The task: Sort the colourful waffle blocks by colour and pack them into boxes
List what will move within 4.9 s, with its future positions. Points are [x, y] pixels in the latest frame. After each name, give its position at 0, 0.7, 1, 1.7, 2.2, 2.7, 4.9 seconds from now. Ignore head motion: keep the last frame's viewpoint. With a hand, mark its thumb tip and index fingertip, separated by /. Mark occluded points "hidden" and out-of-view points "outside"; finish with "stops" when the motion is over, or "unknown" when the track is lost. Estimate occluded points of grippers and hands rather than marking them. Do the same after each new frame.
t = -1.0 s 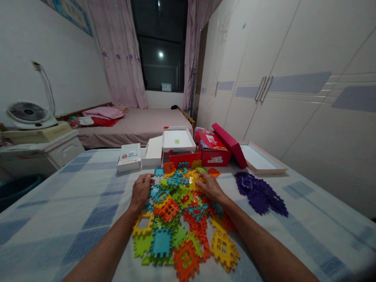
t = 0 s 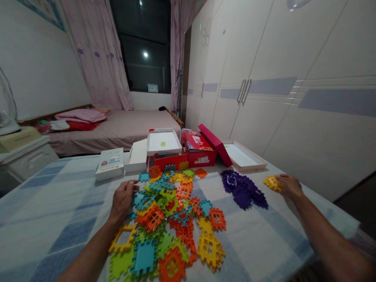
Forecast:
green waffle block: [189, 173] [188, 171] [195, 168] [193, 198] stops
bunch of yellow waffle frames: hidden [181, 178] [181, 178] [181, 179] [180, 176] [178, 179] [256, 173]
right hand: [276, 171]/[276, 171] [190, 173]/[187, 169] [199, 164]/[195, 165] [183, 185]/[187, 180] [184, 174]/[180, 173] [180, 179]/[180, 174] [267, 171]/[265, 167]

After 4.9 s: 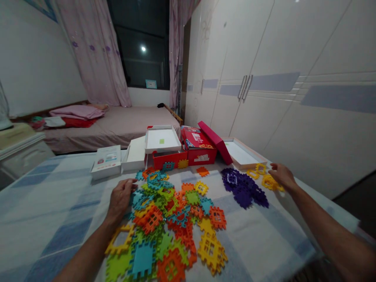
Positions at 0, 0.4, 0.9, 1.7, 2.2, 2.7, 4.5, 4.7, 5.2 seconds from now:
small yellow waffle block: [183, 164] [183, 164] [180, 166] [169, 171] [164, 174] [176, 165] hidden hidden hidden
left hand: [133, 180]/[136, 181] [133, 180]/[137, 181] [134, 180]/[138, 180] [139, 180]/[145, 181] [147, 184]/[152, 181] [144, 186]/[145, 180] [132, 178]/[137, 179] stops
right hand: [267, 169]/[265, 164] [208, 173]/[204, 168] [183, 170]/[183, 166] [171, 172]/[171, 174] [163, 177]/[162, 174] [178, 164]/[177, 160] [260, 167]/[259, 166] [236, 171]/[233, 169] [201, 188]/[198, 181]

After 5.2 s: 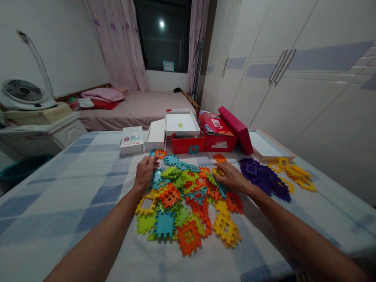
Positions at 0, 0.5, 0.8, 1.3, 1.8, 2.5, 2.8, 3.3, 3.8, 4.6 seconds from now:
stack of yellow window waffle blocks: [227, 230] [228, 230] [226, 230] [229, 213] [227, 208] [227, 214] [275, 187] [295, 175] [290, 174] [290, 174]
solid yellow waffle block: [156, 193] [156, 193] [156, 193] [156, 193] [156, 193] [156, 193] [156, 193] [156, 193] [156, 193] [171, 189]
left hand: [155, 157]/[159, 159] [155, 157]/[159, 159] [155, 158]/[159, 160] [156, 158]/[160, 160] [157, 158]/[160, 160] [156, 158]/[159, 160] [156, 158]/[158, 160] [156, 158]/[159, 160] [150, 153]/[157, 159] [141, 151]/[154, 157]
right hand: [218, 174]/[215, 167] [234, 235]/[231, 228] [232, 236]/[229, 226] [231, 210]/[231, 208] [228, 200]/[227, 190] [230, 222]/[223, 210] [275, 190]/[274, 175] [297, 176]/[300, 167] unknown

